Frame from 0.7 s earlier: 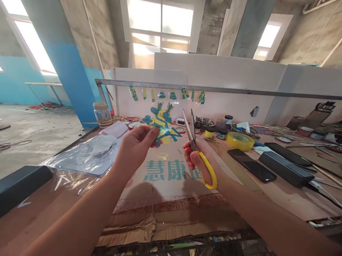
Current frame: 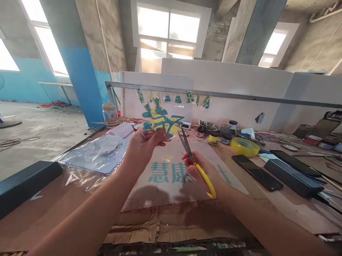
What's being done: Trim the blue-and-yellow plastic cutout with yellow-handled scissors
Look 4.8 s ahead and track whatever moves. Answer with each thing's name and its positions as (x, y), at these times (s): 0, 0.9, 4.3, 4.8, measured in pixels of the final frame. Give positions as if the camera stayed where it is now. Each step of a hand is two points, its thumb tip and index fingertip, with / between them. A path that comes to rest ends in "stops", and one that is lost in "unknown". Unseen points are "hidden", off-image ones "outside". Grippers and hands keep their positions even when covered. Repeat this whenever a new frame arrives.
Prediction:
blue-and-yellow plastic cutout: (161, 119) (164, 124) (172, 135) (172, 136)
left hand: (167, 127)/(165, 133) (171, 134)/(166, 139) (171, 137)/(167, 142) (171, 137)/(167, 142)
right hand: (185, 166)/(183, 161) (189, 159)/(186, 157) unknown

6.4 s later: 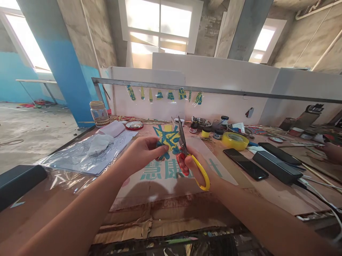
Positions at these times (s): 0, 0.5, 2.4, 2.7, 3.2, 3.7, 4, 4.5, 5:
blue-and-yellow plastic cutout: (167, 140) (165, 131) (160, 130) (160, 129) (161, 141) (164, 145) (165, 147) (168, 151) (168, 150)
left hand: (171, 147)/(168, 152) (166, 139)/(158, 139) (155, 131)/(151, 137) (157, 133)/(153, 140) (168, 138)/(166, 141) (170, 143)/(168, 146) (172, 143)/(171, 148) (174, 147)/(171, 152) (174, 146)/(170, 153)
right hand: (187, 156)/(178, 157) (187, 156)/(178, 155) (177, 160)/(176, 160) (178, 159)/(176, 158) (183, 160)/(176, 159) unknown

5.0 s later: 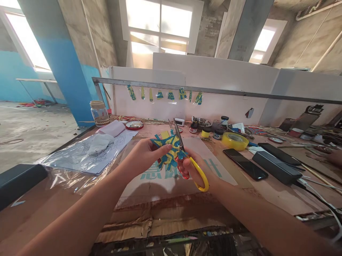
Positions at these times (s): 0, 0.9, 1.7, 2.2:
blue-and-yellow plastic cutout: (168, 150) (159, 136) (158, 138) (161, 139)
left hand: (174, 146)/(170, 153) (160, 134)/(156, 137) (159, 136)/(157, 137) (165, 137)/(160, 141)
right hand: (183, 159)/(177, 159) (177, 159)/(175, 160) (177, 166)/(175, 162) (181, 160)/(173, 160)

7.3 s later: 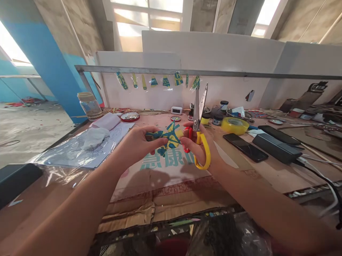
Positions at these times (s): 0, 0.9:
yellow-handled scissors: (197, 131) (184, 137)
blue-and-yellow plastic cutout: (168, 139) (134, 105)
left hand: (171, 140)/(164, 141) (137, 112)/(143, 123)
right hand: (180, 138)/(184, 127) (181, 145)/(175, 141)

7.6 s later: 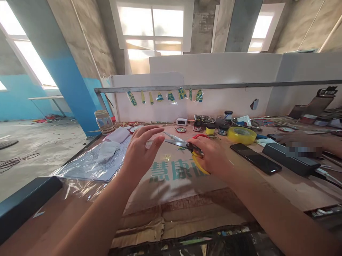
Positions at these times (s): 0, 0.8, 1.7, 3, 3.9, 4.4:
yellow-handled scissors: (190, 148) (187, 154) (188, 149) (197, 139) (191, 147) (199, 141)
blue-and-yellow plastic cutout: (182, 149) hidden hidden (186, 146) (176, 155) (173, 134)
left hand: (164, 135)/(164, 129) (164, 147)/(165, 151) unknown
right hand: (199, 152)/(187, 143) (196, 156)/(184, 151) (197, 151)/(186, 145) (189, 149)/(188, 139) (185, 158)/(185, 147) (189, 149)/(189, 143)

